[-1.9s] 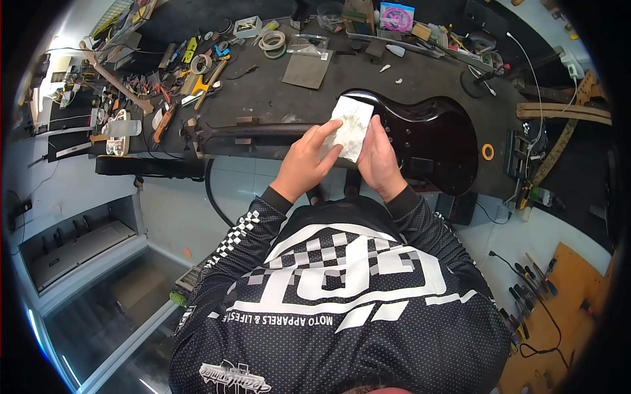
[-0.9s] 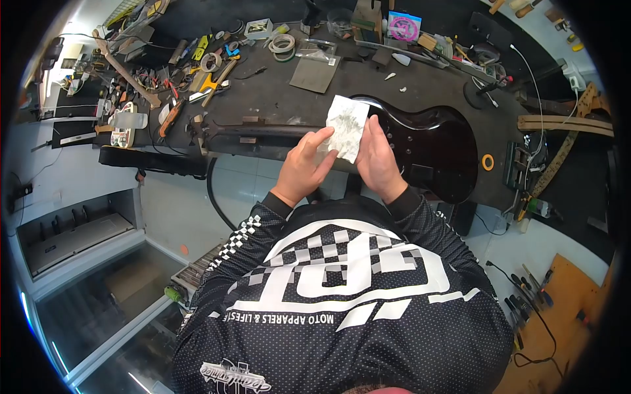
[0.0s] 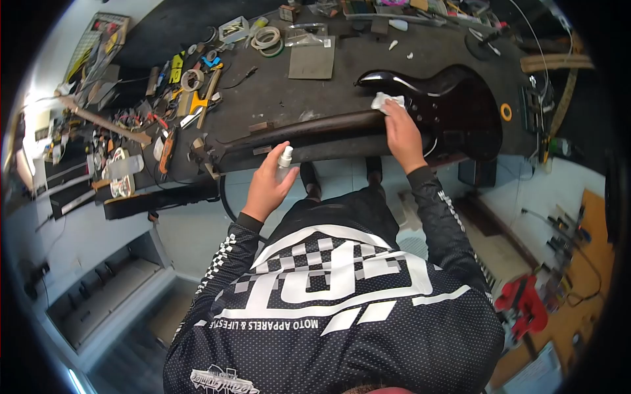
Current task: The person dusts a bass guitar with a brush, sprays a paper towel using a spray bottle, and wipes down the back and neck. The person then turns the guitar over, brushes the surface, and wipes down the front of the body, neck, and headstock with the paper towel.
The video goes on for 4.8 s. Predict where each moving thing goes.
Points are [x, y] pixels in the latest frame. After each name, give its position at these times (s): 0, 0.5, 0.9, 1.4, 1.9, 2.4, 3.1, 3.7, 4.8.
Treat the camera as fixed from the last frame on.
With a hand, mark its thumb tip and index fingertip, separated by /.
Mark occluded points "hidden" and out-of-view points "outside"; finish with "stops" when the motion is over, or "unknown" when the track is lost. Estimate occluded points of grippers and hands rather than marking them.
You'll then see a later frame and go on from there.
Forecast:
white paper towel: [387, 102] [379, 111] [364, 111] [383, 108] [313, 131] [397, 120] [296, 126] [299, 127] [265, 143]
small clear spray bottle: [285, 161] [240, 162] [242, 172] [239, 172] [236, 176] [240, 180] [221, 189] [210, 202] [212, 198]
left hand: [296, 171]/[286, 143] [250, 170]/[242, 150] [252, 181]/[245, 160] [249, 180]/[242, 160] [245, 183]/[238, 163] [248, 189]/[242, 169] [231, 195]/[222, 178] [219, 204]/[208, 190] [219, 200]/[209, 187]
right hand: [387, 118]/[384, 106] [351, 128]/[362, 103] [362, 117]/[361, 109] [379, 122]/[381, 106] [316, 150]/[312, 127] [383, 122]/[397, 121] [290, 145]/[292, 124] [307, 141]/[297, 123] [282, 148]/[262, 144]

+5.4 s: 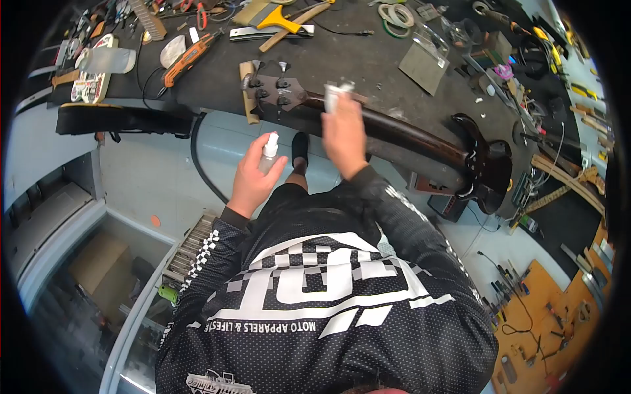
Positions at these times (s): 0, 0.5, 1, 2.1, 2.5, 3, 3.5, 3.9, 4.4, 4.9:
white paper towel: [337, 97] [438, 138] [462, 164] [465, 172] [494, 182] [342, 100] [305, 99] [334, 104] [347, 128] [487, 237]
small clear spray bottle: [269, 153] [290, 145] [322, 147] [332, 144] [323, 141] [274, 156] [246, 162] [239, 158] [261, 115] [378, 19]
left hand: [281, 159]/[272, 135] [303, 156]/[296, 131] [332, 161]/[330, 132] [338, 158]/[337, 130] [332, 156]/[330, 128] [289, 167]/[279, 141] [261, 170]/[249, 145] [254, 167]/[242, 142] [279, 125]/[272, 99] [385, 29]/[378, 15]
right hand: [325, 117]/[336, 96] [431, 154]/[441, 138] [451, 175]/[463, 163] [468, 170]/[462, 161] [486, 183]/[488, 181] [321, 119]/[334, 96] [304, 127]/[298, 103] [344, 108]/[335, 108] [353, 142]/[352, 126] [483, 239]/[483, 232]

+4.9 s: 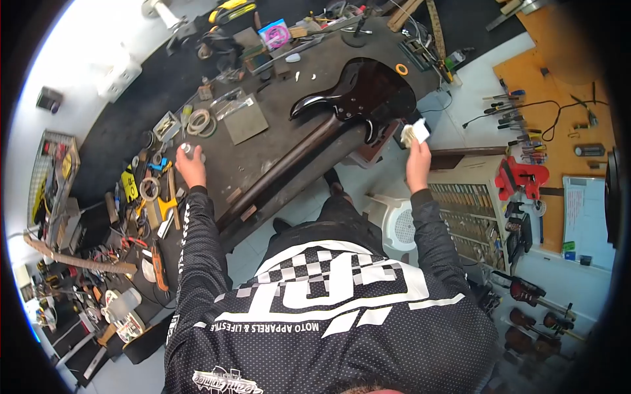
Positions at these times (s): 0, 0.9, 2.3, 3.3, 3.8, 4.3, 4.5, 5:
white paper towel: [415, 133] [375, 90] [404, 82] [409, 86] [377, 114] [413, 99] [412, 99] [376, 117]
small clear spray bottle: [186, 151] [201, 152] stops
left hand: [197, 146]/[186, 145] [227, 169]/[207, 168] [306, 145]/[299, 137] [308, 137]/[303, 127] [316, 141]/[310, 129] stops
right hand: [412, 140]/[409, 134] [370, 115]/[373, 89] [402, 101]/[402, 83] [410, 103]/[409, 86] [391, 135]/[378, 117] [416, 116]/[412, 99] [414, 116]/[412, 98] [392, 133]/[379, 123]

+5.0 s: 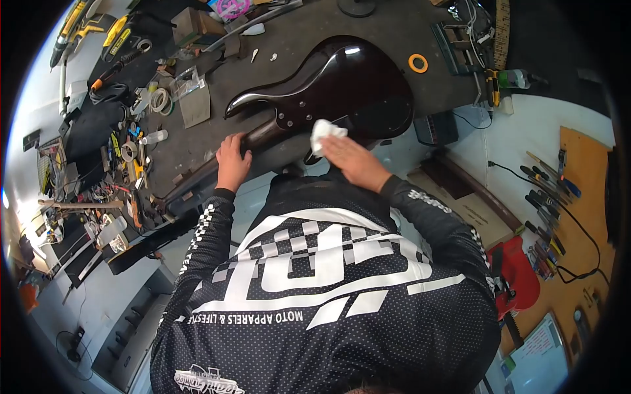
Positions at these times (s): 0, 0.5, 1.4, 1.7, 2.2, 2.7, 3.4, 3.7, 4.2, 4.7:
white paper towel: [326, 136] [306, 134] [292, 95] [371, 57] [341, 68] [276, 90] [298, 77] [396, 66] [412, 91] hidden
left hand: [248, 152]/[243, 134] [256, 152]/[249, 129] [262, 148]/[259, 122] [262, 148]/[258, 122] [264, 145]/[263, 118] [264, 146]/[263, 119] [264, 146]/[263, 119] [265, 147]/[263, 118] [263, 144]/[264, 121] [229, 154]/[240, 128]
right hand: [343, 162]/[323, 147] [324, 159]/[306, 146] [295, 131]/[289, 103] [350, 87]/[354, 62] [338, 101]/[334, 74] [289, 128]/[274, 102] [317, 104]/[294, 90] [406, 88]/[392, 75] [399, 66]/[400, 71] [421, 70]/[422, 77]

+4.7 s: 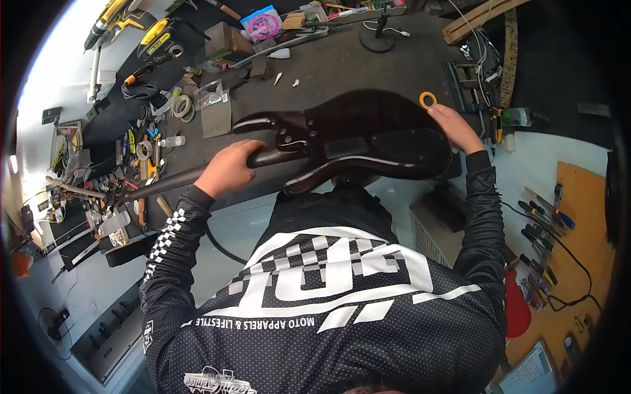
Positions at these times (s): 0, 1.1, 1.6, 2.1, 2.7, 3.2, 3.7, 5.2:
white paper towel: hidden [414, 138] [415, 136] [423, 137] [428, 138] [433, 133] [325, 124] [253, 224]
sunburst bass guitar: [320, 139] [319, 144] [330, 140] [339, 140] [350, 141] [339, 141] stops
left hand: [248, 170]/[260, 147] [270, 147]/[265, 160] [276, 146]/[270, 159] [284, 146]/[278, 156] [293, 145]/[284, 159] [292, 147]/[285, 155] [258, 149]/[259, 147] [147, 195]/[142, 193]
right hand: [429, 109]/[430, 115] [403, 105]/[400, 119] [402, 103]/[400, 120] [408, 107]/[410, 126] [417, 108]/[419, 125] [426, 100]/[430, 118] [315, 105]/[323, 110] [252, 223]/[253, 215]

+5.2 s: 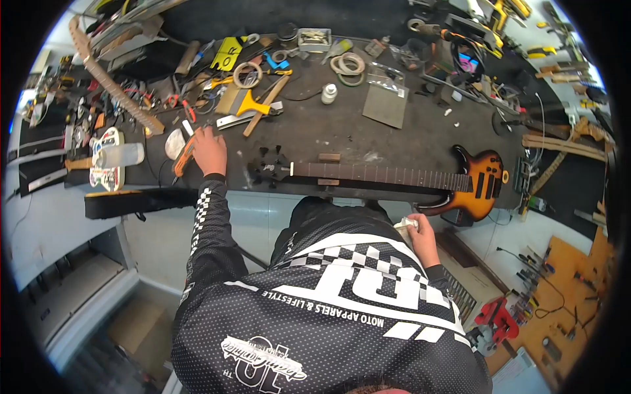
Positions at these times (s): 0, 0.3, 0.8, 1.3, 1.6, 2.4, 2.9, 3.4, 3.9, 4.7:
white paper towel: [406, 228] [410, 239] [415, 241] [431, 240] [436, 250] [406, 239] [413, 248] [448, 250] [458, 259] [468, 211]
yellow-handled paintbrush: [246, 103] [254, 106] [214, 119] [412, 192] [227, 168] [264, 188] [378, 197] [471, 201] [480, 239] [456, 193]
left hand: [222, 136]/[213, 129] [251, 115]/[259, 102] [216, 112]/[210, 114] [409, 194]/[399, 188] [244, 168]/[235, 171] [254, 184]/[254, 181] [376, 190]/[374, 185] [477, 200]/[474, 196] [484, 236]/[485, 234] [470, 200]/[467, 196]
right hand: [409, 226]/[410, 219] [412, 238]/[414, 231] [417, 241]/[417, 235] [434, 236]/[433, 231] [438, 247]/[436, 240] [410, 241]/[409, 233] [416, 249]/[420, 246] [452, 248]/[452, 243] [463, 258]/[460, 253] [453, 226]/[468, 211]

